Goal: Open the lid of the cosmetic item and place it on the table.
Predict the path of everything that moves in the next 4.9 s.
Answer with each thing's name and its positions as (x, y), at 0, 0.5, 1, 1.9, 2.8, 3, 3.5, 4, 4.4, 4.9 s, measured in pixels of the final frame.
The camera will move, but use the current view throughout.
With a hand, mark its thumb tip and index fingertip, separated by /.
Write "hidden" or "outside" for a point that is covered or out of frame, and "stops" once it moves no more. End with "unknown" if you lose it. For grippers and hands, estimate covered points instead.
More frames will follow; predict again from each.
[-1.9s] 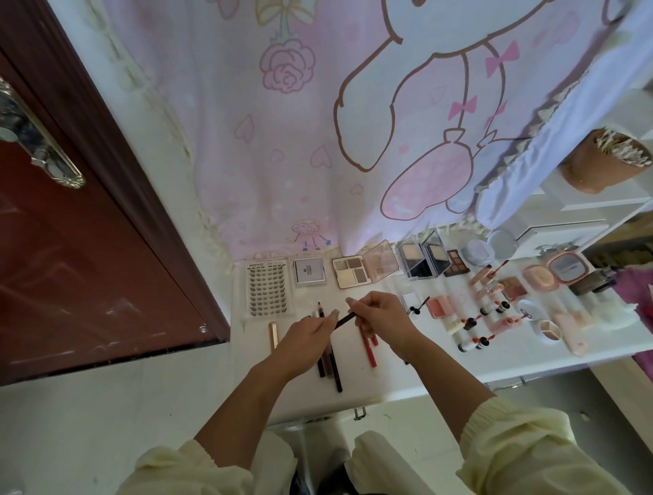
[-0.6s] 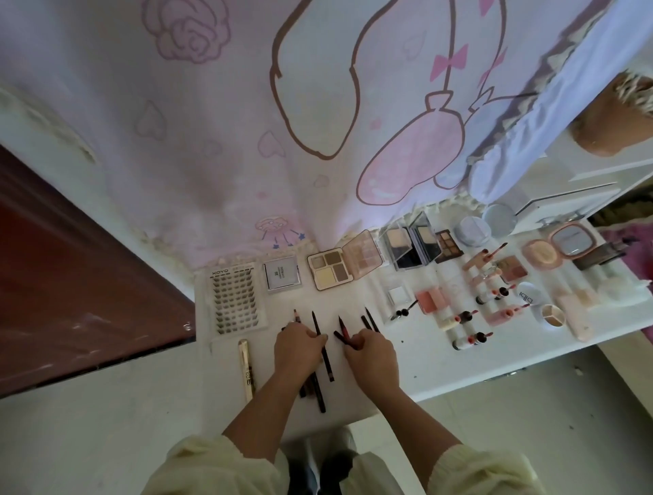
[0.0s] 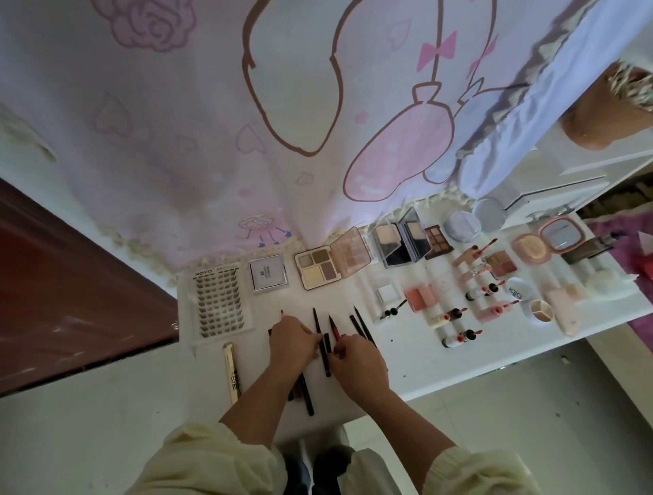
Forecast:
long black makeup pencil: (304, 389) (304, 389) (304, 389) (305, 364) (307, 361) (312, 365) (334, 349) (321, 347) (316, 350) (314, 350)
left hand: (320, 333)/(316, 346) (312, 332)/(314, 336) (267, 351)/(268, 352) (262, 346)/(271, 366) (267, 303)/(276, 303) (251, 294)/(256, 295) (295, 336)/(294, 342) (298, 341)/(303, 348) (299, 337)/(301, 345) (301, 331)/(299, 346)
right hand: (332, 347)/(334, 351) (334, 348)/(334, 352) (298, 361)/(305, 361) (301, 367)/(307, 371) (305, 369)/(300, 372) (309, 378)/(309, 379) (327, 353)/(331, 356) (316, 348)/(326, 360) (314, 352)/(323, 356) (315, 348)/(317, 345)

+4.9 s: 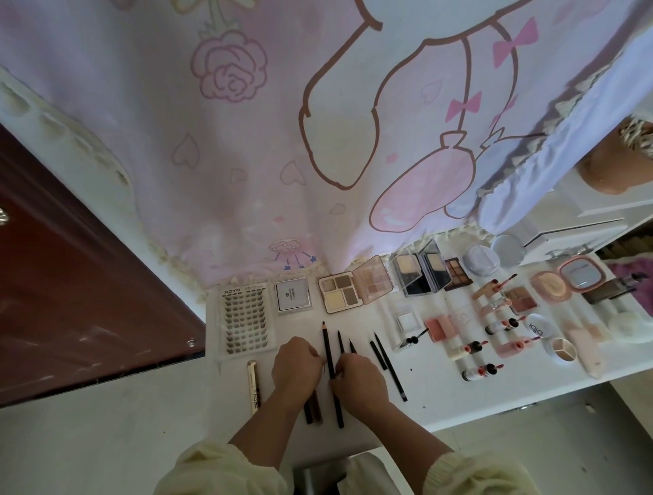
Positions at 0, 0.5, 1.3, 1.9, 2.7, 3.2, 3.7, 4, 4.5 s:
brown makeup tube with silver cap: (316, 409) (316, 409) (316, 409) (297, 399) (313, 386) (314, 405) (309, 417) stops
left hand: (322, 354)/(320, 368) (323, 359)/(321, 365) (284, 368)/(287, 371) (281, 376)/(285, 374) (295, 360)/(312, 388) (311, 358)/(317, 383) (313, 357)/(303, 396) (320, 359)/(317, 381) (313, 359)/(312, 381)
right hand: (336, 371)/(337, 369) (335, 372)/(336, 366) (314, 377)/(319, 378) (305, 389)/(316, 394) (315, 366)/(316, 369) (331, 342)/(334, 358) (335, 341)/(331, 354) (324, 338)/(339, 359) (322, 348)/(327, 355)

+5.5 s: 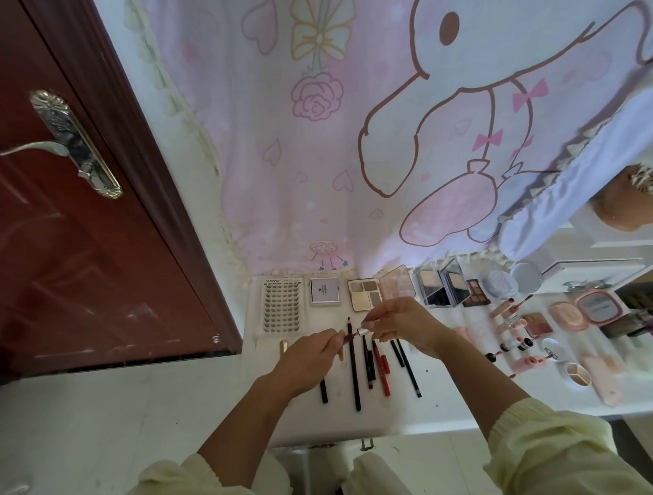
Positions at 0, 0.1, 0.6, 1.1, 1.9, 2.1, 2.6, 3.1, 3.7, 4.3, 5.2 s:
brown makeup tube with silver cap: (347, 337) (346, 337) (344, 338) (343, 346) (341, 340) (338, 337) (337, 340) (336, 359) stops
thick black eyebrow pen: (323, 390) (323, 390) (323, 390) (323, 390) (323, 390) (323, 390) (323, 390) (323, 390) (318, 358) (326, 326) (322, 347)
left hand: (341, 329)/(339, 354) (340, 327)/(339, 353) (335, 324)/(347, 348) (343, 348)/(354, 351) (344, 357)/(340, 362) (337, 353)/(335, 359) (340, 355)/(328, 359) (318, 358)/(311, 362) (321, 367)/(315, 368) (309, 320)/(316, 328) (309, 304)/(321, 313)
right hand: (366, 328)/(365, 325) (366, 323)/(365, 324) (365, 315)/(368, 323) (363, 304)/(360, 311) (346, 319)/(347, 328) (343, 319)/(345, 327) (336, 321)/(337, 323) (319, 329)/(328, 337) (317, 336)/(324, 344) (350, 317)/(349, 319) (320, 373)/(333, 376)

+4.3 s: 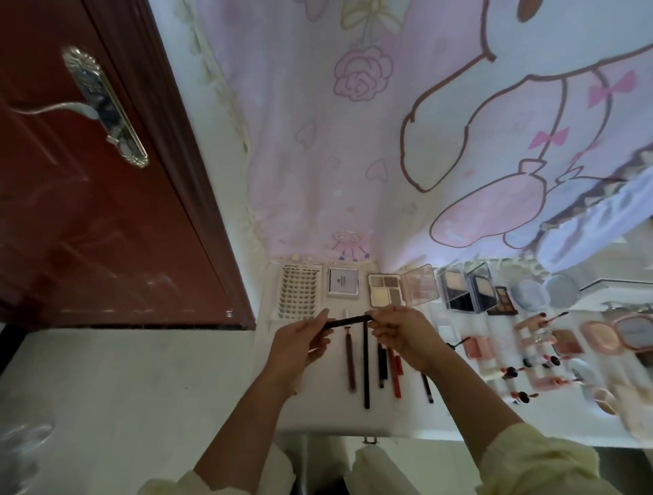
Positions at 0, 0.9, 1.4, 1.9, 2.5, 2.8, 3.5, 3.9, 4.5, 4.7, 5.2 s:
thick black eyebrow pen: (345, 322) (339, 344) (335, 340) (343, 343) (346, 343) (324, 317) (339, 321) (319, 333) (323, 353) (325, 351) (329, 355)
thick black eyebrow pen cap: hidden hidden hidden hidden hidden hidden (366, 322) (379, 315) (343, 347) (336, 351) (333, 352)
left hand: (328, 314)/(334, 322) (329, 297)/(340, 307) (346, 302)/(366, 321) (359, 311)/(370, 335) (361, 310)/(374, 334) (315, 289)/(335, 297) (339, 320)/(341, 314) (323, 336)/(317, 343) (327, 352)/(319, 363) (329, 350)/(320, 359) (328, 355)/(323, 363)
right hand: (371, 315)/(369, 317) (335, 371)/(348, 375) (378, 312)/(372, 317) (364, 302)/(358, 313) (370, 296)/(367, 313) (347, 326)/(344, 350) (374, 316)/(372, 329) (389, 308)/(386, 325) (341, 348)/(346, 348) (339, 374)/(344, 368) (336, 360)/(333, 352)

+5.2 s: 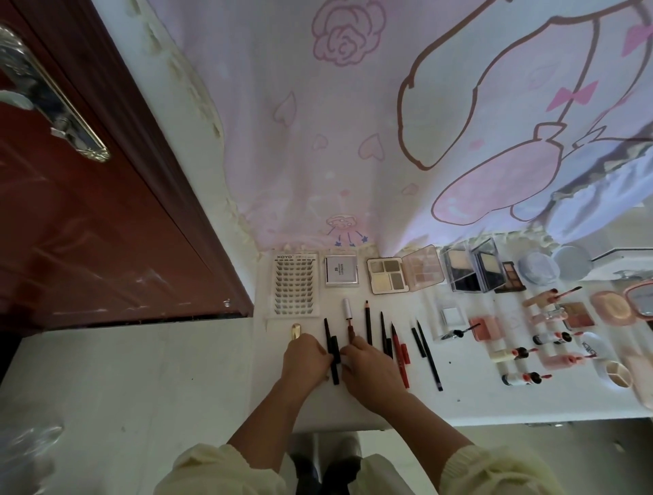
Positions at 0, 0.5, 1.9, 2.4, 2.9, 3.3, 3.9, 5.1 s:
thick black eyebrow pen: (332, 352) (326, 365) stops
gold mascara tube: (296, 333) (296, 333) (289, 341) (303, 341) (312, 343) (311, 342) (315, 342) (316, 337)
left hand: (330, 352)/(325, 360) (287, 344)/(280, 347) (278, 349)/(284, 353) (305, 344)/(291, 355) (309, 334)/(294, 362) (306, 328)/(293, 362) (313, 327)/(306, 362) (312, 318)/(307, 354)
right hand: (339, 357)/(335, 348) (335, 346)/(334, 339) (294, 328)/(297, 345) (314, 314)/(320, 344) (318, 318)/(327, 342) (316, 320)/(320, 336) (329, 333)/(333, 327) (331, 326)/(335, 329)

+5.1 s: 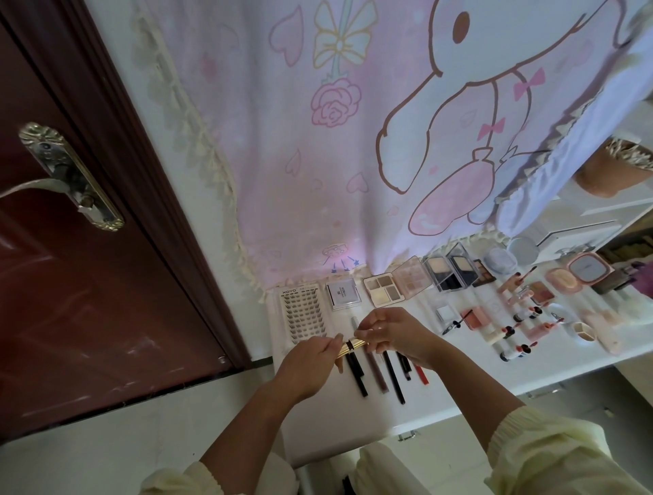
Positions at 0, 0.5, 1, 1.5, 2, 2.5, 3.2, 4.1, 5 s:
gold mascara tube: (344, 349) (344, 348) (343, 347) (338, 350) (331, 358) (329, 385) (330, 397) stops
left hand: (340, 330)/(341, 365) (340, 329)/(344, 362) (339, 330)/(341, 364) (339, 346)/(342, 364) (337, 355)/(332, 369) (339, 380)/(328, 397) (343, 388)/(329, 401) (330, 349)/(318, 365) (339, 323)/(332, 292)
right hand: (357, 335)/(360, 336) (351, 322)/(359, 336) (356, 328)/(357, 331) (355, 329)/(353, 329) (345, 328)/(353, 326) (333, 338)/(337, 338) (326, 356)/(329, 354) (332, 334)/(342, 339) (350, 299)/(343, 276)

